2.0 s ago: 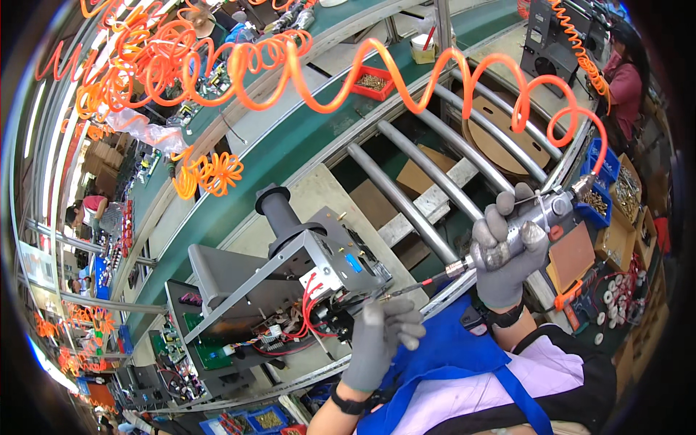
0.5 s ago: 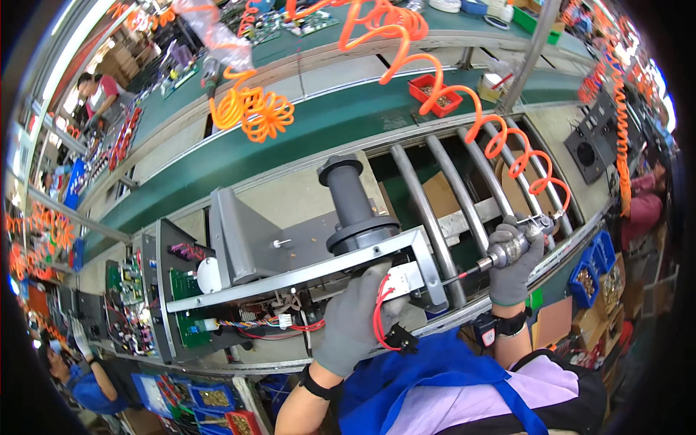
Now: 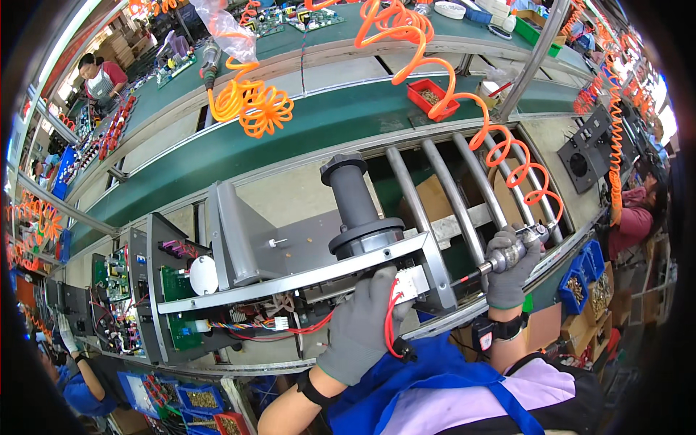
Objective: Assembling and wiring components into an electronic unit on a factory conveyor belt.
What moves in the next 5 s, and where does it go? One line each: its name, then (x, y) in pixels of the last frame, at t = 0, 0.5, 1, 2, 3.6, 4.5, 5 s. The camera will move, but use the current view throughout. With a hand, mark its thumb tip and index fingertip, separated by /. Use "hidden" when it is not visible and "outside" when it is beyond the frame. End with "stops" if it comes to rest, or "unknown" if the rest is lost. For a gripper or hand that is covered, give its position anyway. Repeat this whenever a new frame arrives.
silver pneumatic screwdriver: (513, 251) (509, 252) (515, 247) (513, 212) (544, 283) (548, 290) (557, 280)
white circuit breaker with blue switch: (410, 284) (409, 282) (388, 295) (357, 309) (407, 283) stops
black terminal block with red wires: (403, 350) (403, 350) (403, 350) hidden (398, 329) (385, 373) (395, 290)
small brass screw: (451, 284) (448, 283) (433, 292) (491, 231) hidden hidden hidden
left hand: (404, 302)/(386, 273) (406, 303)/(386, 271) (397, 309)/(379, 277) (339, 334)/(337, 298) (390, 341)/(369, 304) (387, 380)/(378, 353) (394, 302)/(391, 284)
right hand: (536, 237)/(521, 225) (532, 239)/(516, 229) (530, 241)/(518, 226) (512, 211)/(501, 188) (563, 274)/(555, 251) (562, 285)/(552, 259) (566, 278)/(556, 254)

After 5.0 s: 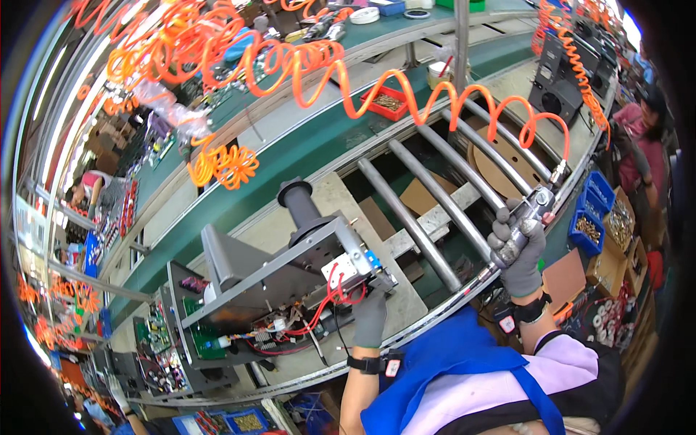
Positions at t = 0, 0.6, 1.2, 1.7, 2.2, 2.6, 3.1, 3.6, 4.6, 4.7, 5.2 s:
silver pneumatic screwdriver: (522, 226) (400, 246) (392, 252) (517, 203) outside outside outside outside (504, 298) (492, 306) (399, 412)
black terminal block with red wires: (378, 283) (360, 286) (383, 281) hidden hidden hidden hidden hidden (382, 289) (382, 289) hidden
small brass screw: hidden hidden hidden hidden hidden hidden hidden (306, 423) (380, 338) (384, 348) (324, 414)
left hand: (384, 294)/(377, 279) (350, 303)/(339, 292) (396, 299)/(386, 288) (412, 287)/(375, 273) (295, 424)/(288, 419) outside outside (294, 423)/(297, 417) (382, 334)/(379, 330) (376, 343)/(374, 340) (326, 405)/(346, 400)
right hand: (530, 221)/(513, 200) (409, 269)/(408, 260) (398, 277)/(397, 261) (517, 196)/(501, 184) outside/(374, 425) outside outside outside (509, 308)/(510, 260) (495, 315)/(493, 268) (401, 420)/(392, 378)

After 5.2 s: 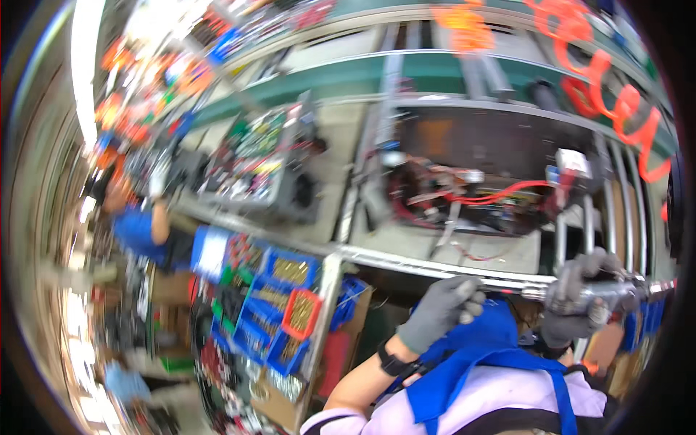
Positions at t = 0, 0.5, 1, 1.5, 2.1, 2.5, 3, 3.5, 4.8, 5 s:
silver pneumatic screwdriver: (593, 296) (488, 347) (494, 339) (493, 337) (502, 320) (489, 317) (528, 319) (595, 343) (646, 220) (645, 218)
black terminal block with red wires: hidden hidden hidden hidden hidden hidden hidden hidden (503, 236) (519, 229)
small brass screw: (481, 287) (380, 322) (384, 295) (381, 300) (398, 291) (384, 300) (410, 295) (469, 292) (598, 213) (598, 208)
left hand: (471, 282)/(482, 291) (374, 304)/(400, 320) (321, 336)/(329, 333) (305, 324)/(303, 319) (265, 373)/(261, 372) (298, 383)/(292, 380) (291, 388)/(291, 385) (314, 308)/(313, 298) (507, 251)/(499, 236) (528, 224)/(509, 208)
right hand: (599, 299)/(603, 257) (486, 361)/(498, 299) (502, 366)/(529, 319) (503, 364)/(526, 315) (516, 323)/(536, 301) (510, 332)/(502, 290) (543, 331)/(543, 269) (605, 364)/(634, 300) (657, 222)/(652, 203) (654, 218)/(650, 200)

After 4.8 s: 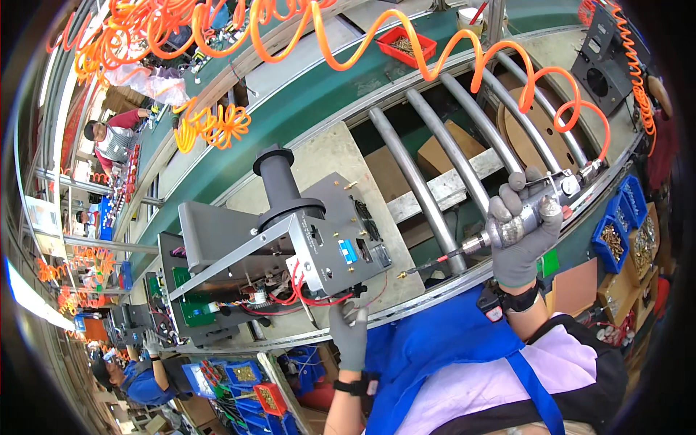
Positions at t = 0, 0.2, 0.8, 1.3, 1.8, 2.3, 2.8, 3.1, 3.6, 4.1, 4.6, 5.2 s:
silver pneumatic screwdriver: (524, 213) (524, 205) (494, 198) (482, 215) (485, 220) (483, 223) (488, 221) (488, 220) (493, 219) (508, 224) (515, 225) (507, 226)
black terminal block with red wires: (357, 291) (360, 286) (359, 264) (364, 263) (370, 256) (369, 253) (369, 252) (369, 253) (360, 254) (361, 304) (366, 372) (365, 248)
small brass screw: (402, 275) (401, 266) (392, 248) (388, 261) (381, 270) (383, 270) (387, 267) (385, 265) (392, 263) (400, 266) (407, 269) (401, 271)
left hand: (358, 311)/(347, 298) (353, 290)/(335, 277) (350, 287)/(320, 266) (341, 284)/(318, 265) (356, 288)/(349, 271) (347, 281)/(340, 267) (364, 285)/(356, 270) (358, 287)/(353, 275) (357, 289)/(347, 270) (362, 300)/(346, 276) (333, 355)/(384, 336) (361, 271)/(356, 263)
right hand: (551, 203)/(534, 171) (545, 195)/(528, 166) (510, 188)/(493, 165) (494, 203)/(479, 185) (498, 210)/(486, 191) (500, 209)/(486, 192) (503, 211)/(487, 195) (503, 209)/(488, 192) (501, 212)/(493, 194) (528, 212)/(510, 195) (535, 211)/(521, 190) (530, 213)/(514, 194)

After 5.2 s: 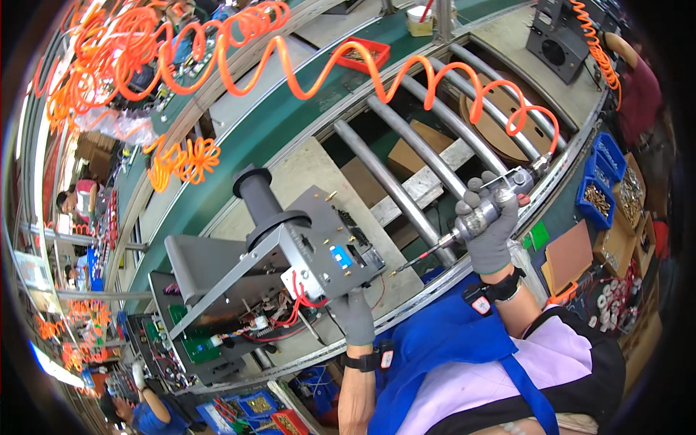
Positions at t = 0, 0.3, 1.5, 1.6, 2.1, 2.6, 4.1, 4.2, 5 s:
silver pneumatic screwdriver: (489, 207) (482, 204) (461, 207) (464, 203) (469, 195) (449, 205) (433, 201) (433, 201) (447, 202)
black terminal block with red wires: (355, 258) (352, 261) (403, 270) (413, 264) (418, 261) (405, 269) (390, 282) (389, 283) (366, 289)
left hand: (355, 280)/(349, 274) (353, 287)/(346, 277) (361, 284)/(356, 270) (363, 279)/(360, 270) (363, 282)/(362, 268) (357, 320)/(354, 314) (372, 301)/(370, 286) (372, 302)/(369, 287) (366, 299)/(364, 284)
right hand: (509, 190)/(490, 175) (496, 191)/(478, 176) (478, 185)/(459, 180) (476, 180)/(459, 179) (462, 185)/(454, 190) (454, 182)/(444, 186) (433, 184)/(421, 188) (433, 185)/(422, 188) (443, 188)/(435, 192)

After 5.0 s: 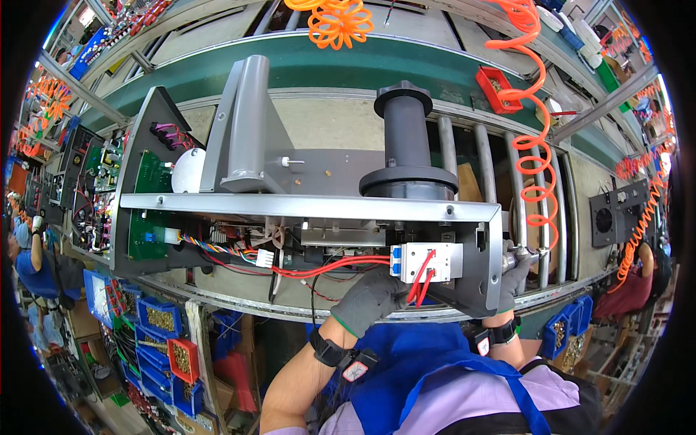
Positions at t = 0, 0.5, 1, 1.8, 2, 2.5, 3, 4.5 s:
silver pneumatic screwdriver: (513, 259) (505, 261) (517, 299) (551, 319) (558, 319) (533, 253) (518, 237) (503, 229)
black terminal block with red wires: (446, 291) (437, 273) (437, 273) (437, 273) (437, 273) (437, 273) (437, 273) hidden
small brass screw: hidden hidden hidden (452, 333) (466, 331) (470, 247) (458, 230) hidden
left hand: (408, 295)/(412, 279) (348, 290)/(352, 286) (360, 306)/(352, 296) (414, 328)/(424, 322) (433, 326)/(431, 324) (417, 286)/(396, 265) (406, 279)/(400, 269) (357, 286)/(354, 286)
right hand: (520, 248)/(509, 245) (527, 252)/(515, 239) (536, 290)/(527, 271) (554, 324)/(556, 290) (561, 331)/(562, 294) (544, 251)/(540, 231) (528, 234)/(519, 216) (525, 218)/(515, 204)

